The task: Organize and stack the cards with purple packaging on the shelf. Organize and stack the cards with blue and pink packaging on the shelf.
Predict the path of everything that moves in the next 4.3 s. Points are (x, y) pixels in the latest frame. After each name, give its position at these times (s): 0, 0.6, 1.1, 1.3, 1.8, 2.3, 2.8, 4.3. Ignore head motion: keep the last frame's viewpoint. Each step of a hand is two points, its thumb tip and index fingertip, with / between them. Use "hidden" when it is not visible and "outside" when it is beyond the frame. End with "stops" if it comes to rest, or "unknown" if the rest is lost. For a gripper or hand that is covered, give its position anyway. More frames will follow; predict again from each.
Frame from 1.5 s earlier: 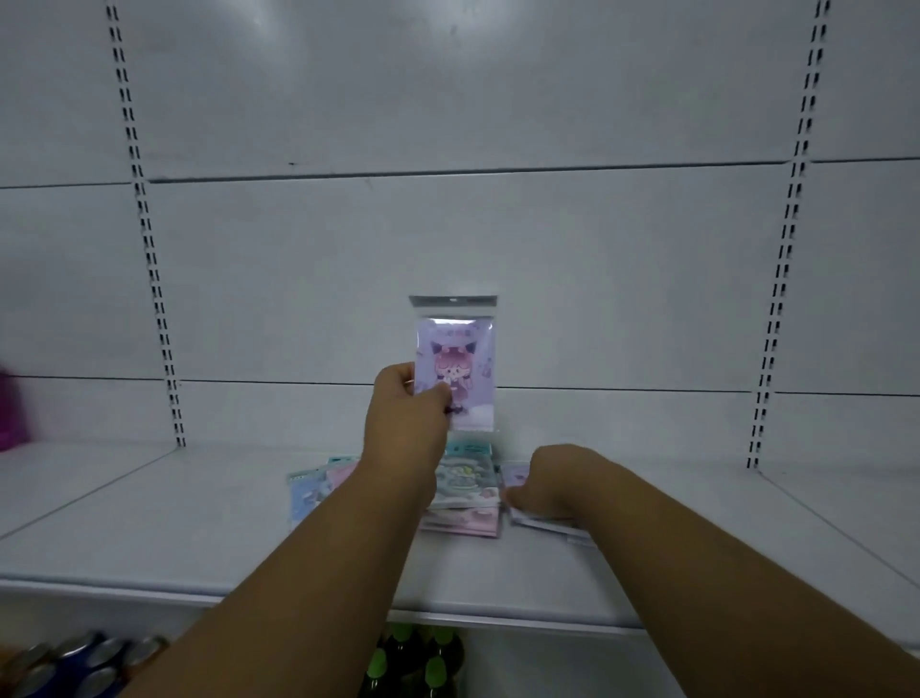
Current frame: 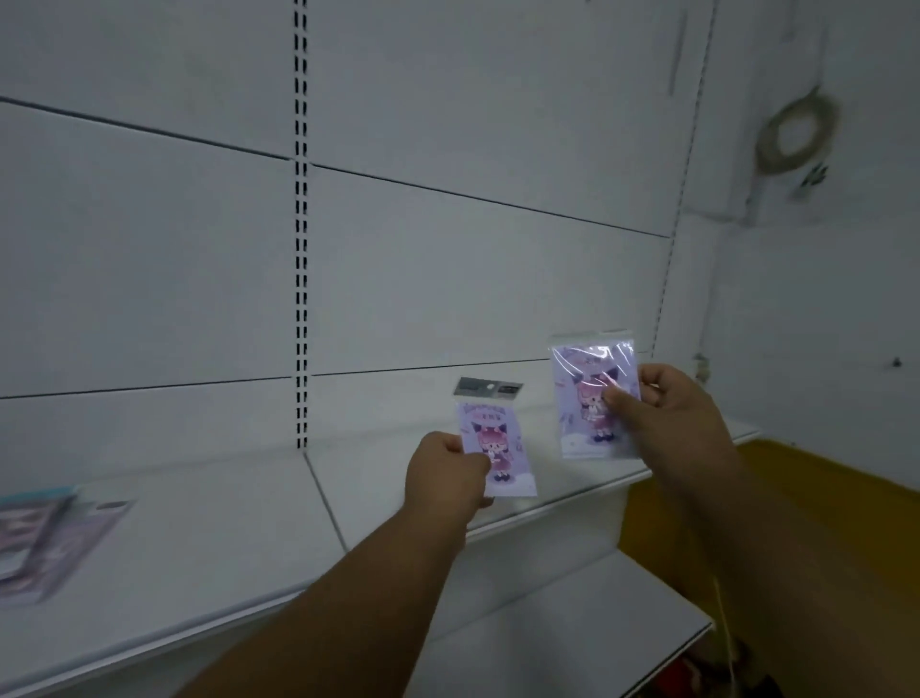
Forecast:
purple cartoon girl card pack: (494, 443) (461, 448) (473, 462) (473, 462) hidden hidden hidden hidden
purple cartoon girl card pack: (595, 397) (487, 379) (470, 411) (450, 429) (436, 457) stops
pink unicorn card pack: (26, 533) (26, 533) (26, 533) (26, 533) (26, 533) (26, 533) (26, 533) outside
left hand: (482, 460)/(477, 452) (428, 456)/(406, 441) (402, 385)/(416, 412) (400, 402)/(393, 408) (403, 443)/(384, 426) (370, 431)/(355, 427) (6, 559)/outside outside
right hand: (607, 380)/(612, 380) (482, 374)/(485, 368) (456, 404)/(459, 396) (446, 418)/(451, 424) (437, 449)/(455, 442) (404, 406)/(413, 392) (73, 434)/(114, 407) outside

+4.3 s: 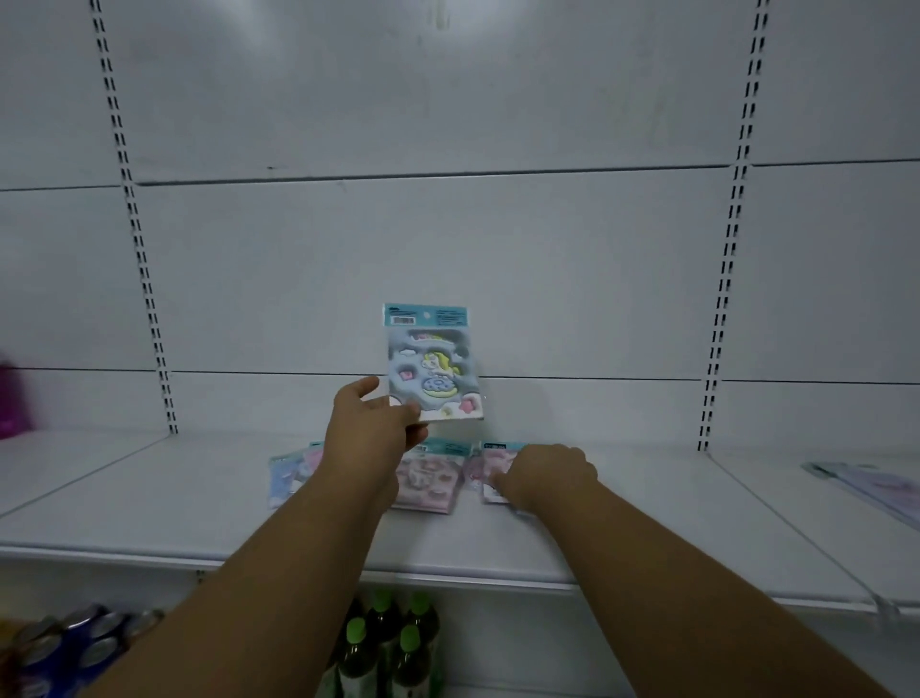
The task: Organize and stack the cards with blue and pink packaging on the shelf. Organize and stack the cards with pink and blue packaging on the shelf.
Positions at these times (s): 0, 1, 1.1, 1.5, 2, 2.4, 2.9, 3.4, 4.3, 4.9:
blue mermaid card pack: (433, 366) (782, 398) (896, 416) outside outside outside hidden hidden hidden hidden
pink unicorn card pack: (497, 472) outside outside outside outside outside outside outside stops
pink cartoon girl card pack: (310, 462) (310, 462) (310, 462) (310, 462) (310, 462) (310, 462) (310, 462) (310, 462) (310, 462) (353, 461)
left hand: (414, 404)/(385, 381) (777, 459)/(764, 433) (888, 470)/(876, 449) outside outside outside outside outside (436, 506)/(414, 500) (346, 460)/(309, 464)
right hand: (485, 473)/(522, 470) outside outside outside outside outside outside outside (458, 421)/(466, 388) (370, 404)/(391, 387)

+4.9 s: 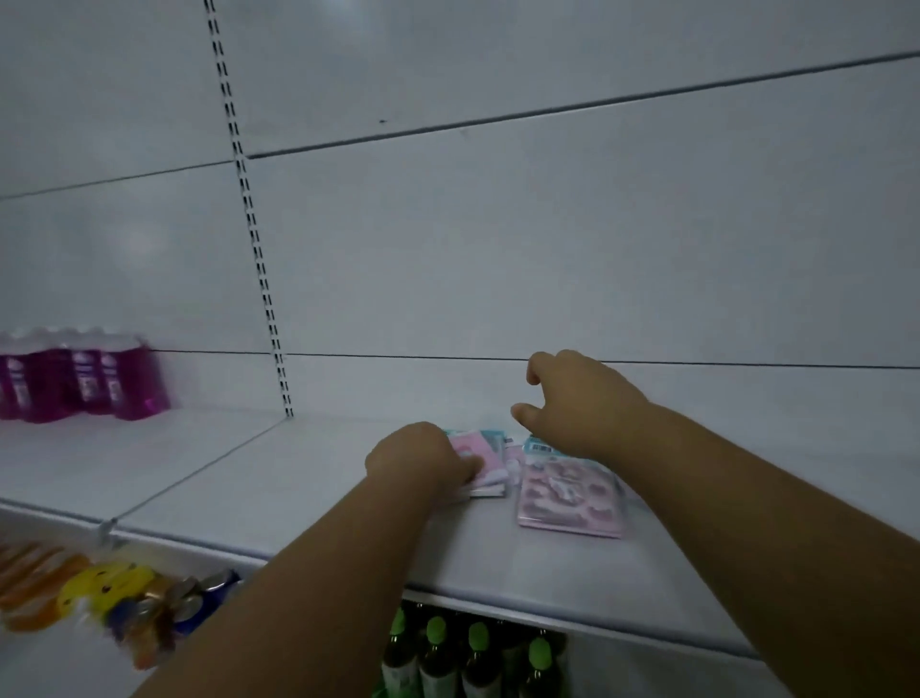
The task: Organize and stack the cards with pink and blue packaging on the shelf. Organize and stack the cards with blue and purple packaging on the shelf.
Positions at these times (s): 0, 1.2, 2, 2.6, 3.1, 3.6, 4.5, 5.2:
pink cartoon girl card pack: (479, 458) (612, 363) outside outside outside stops
pink unicorn card pack: (569, 492) (721, 416) outside outside outside outside hidden hidden
blue mermaid card pack: hidden (457, 460) (457, 460) (457, 460) (457, 460) (457, 460) (457, 460) (478, 451)
left hand: (476, 459)/(434, 461) (597, 383)/(583, 378) outside outside outside outside outside/(895, 547) (499, 467)/(447, 454)
right hand: (512, 398)/(532, 377) (747, 415)/(747, 410) outside outside outside outside outside (539, 397)/(545, 368)

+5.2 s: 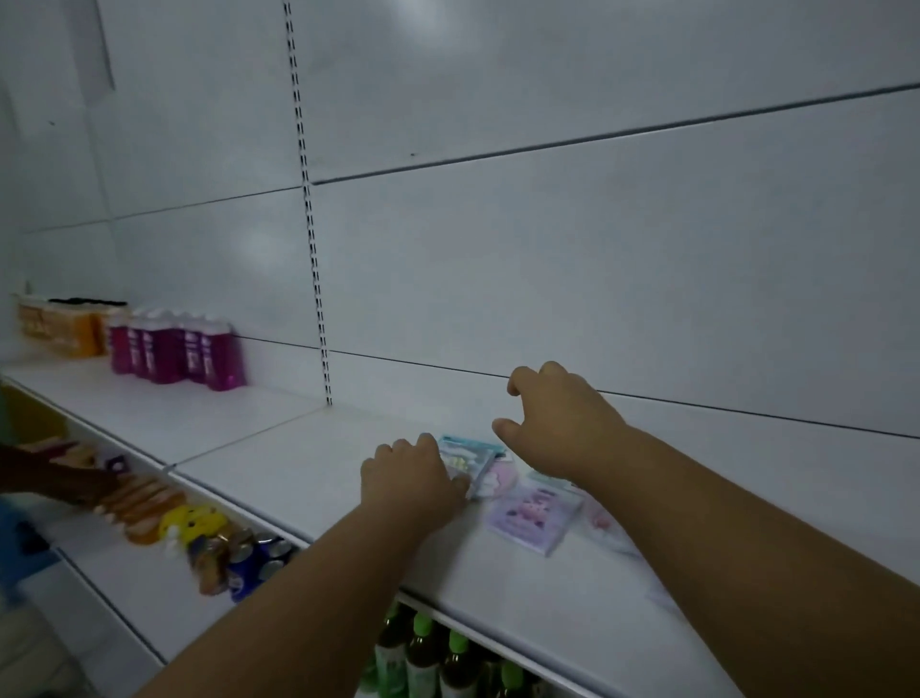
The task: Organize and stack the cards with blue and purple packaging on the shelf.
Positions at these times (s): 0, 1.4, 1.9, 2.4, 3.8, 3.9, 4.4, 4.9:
blue mermaid card pack: (466, 461) (442, 374) (511, 394) outside hidden hidden outside outside
purple cartoon girl card pack: (535, 512) (500, 508) (603, 438) outside hidden hidden hidden hidden
left hand: (467, 477)/(427, 457) (415, 386)/(409, 365) (489, 413)/(483, 386) outside outside outside outside outside
right hand: (492, 415)/(512, 389) (490, 499)/(527, 498) (622, 441)/(626, 428) outside unknown

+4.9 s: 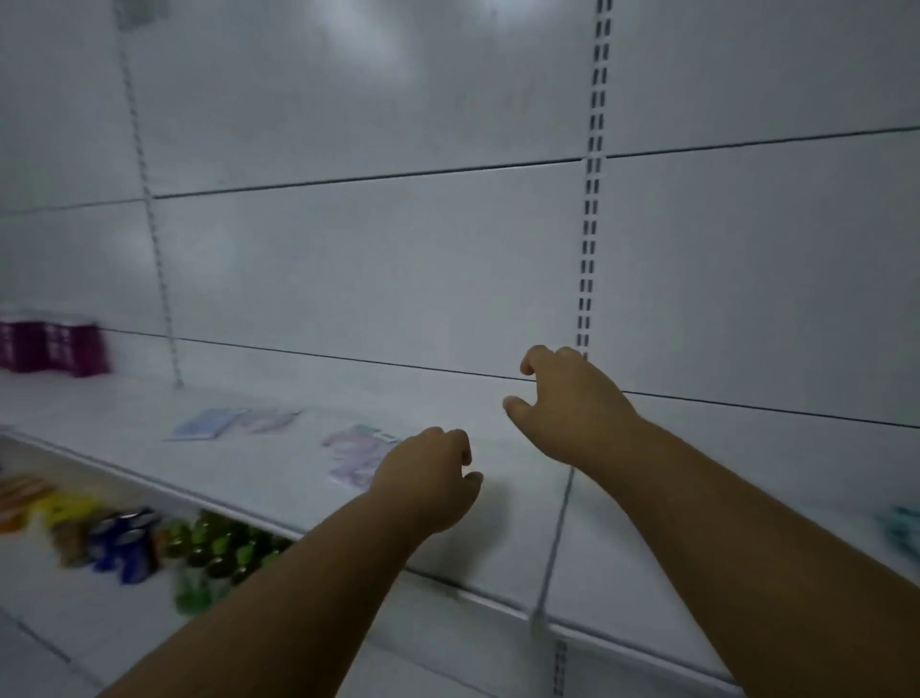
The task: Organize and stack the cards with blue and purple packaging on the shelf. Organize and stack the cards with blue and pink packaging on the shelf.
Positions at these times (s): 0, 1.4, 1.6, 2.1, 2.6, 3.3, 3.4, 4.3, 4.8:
blue cartoon girl card pack: (204, 423) (199, 383) (171, 353) (213, 371) (426, 420) (736, 517) (737, 520) (716, 520) (716, 520)
pink heart-shaped card pack: (267, 419) (243, 423) (249, 425) (254, 361) (430, 382) (807, 450) (799, 448) outside outside
left hand: (485, 467)/(469, 455) (181, 403)/(161, 367) (153, 369)/(139, 349) (188, 379)/(179, 366) (404, 433)/(390, 410) (713, 493)/(679, 461) (712, 490)/(677, 458) outside outside
right hand: (503, 392)/(523, 365) (229, 406)/(252, 406) (229, 416)/(258, 417) (252, 359)/(250, 347) (438, 391)/(439, 369) (826, 454)/(852, 436) (821, 452)/(844, 437) outside outside

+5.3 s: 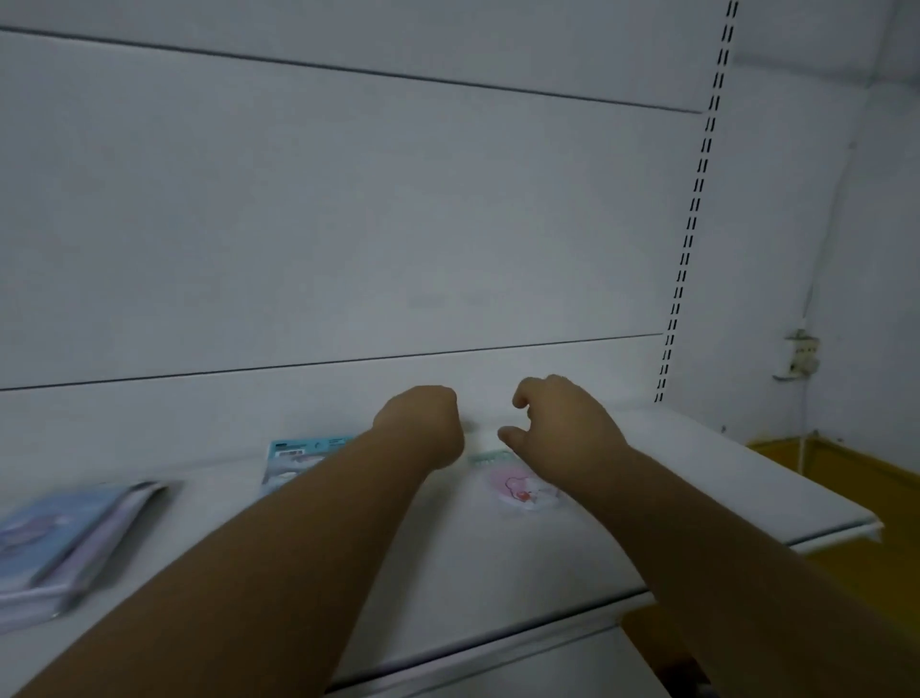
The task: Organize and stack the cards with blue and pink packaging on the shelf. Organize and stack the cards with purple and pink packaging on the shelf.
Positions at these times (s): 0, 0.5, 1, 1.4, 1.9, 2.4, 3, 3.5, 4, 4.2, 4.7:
purple bunny card pack: outside outside outside outside outside hidden outside outside (81, 506) (81, 534) hidden
pink heart-shaped card pack: outside outside outside outside outside outside outside outside (49, 444) (52, 443) (296, 431)
left hand: (445, 430)/(443, 417) outside outside outside outside unknown
right hand: (498, 425)/(515, 402) outside outside outside outside outside outside outside (13, 454)/(37, 433) (25, 453)/(42, 429) (303, 431)/(307, 427)

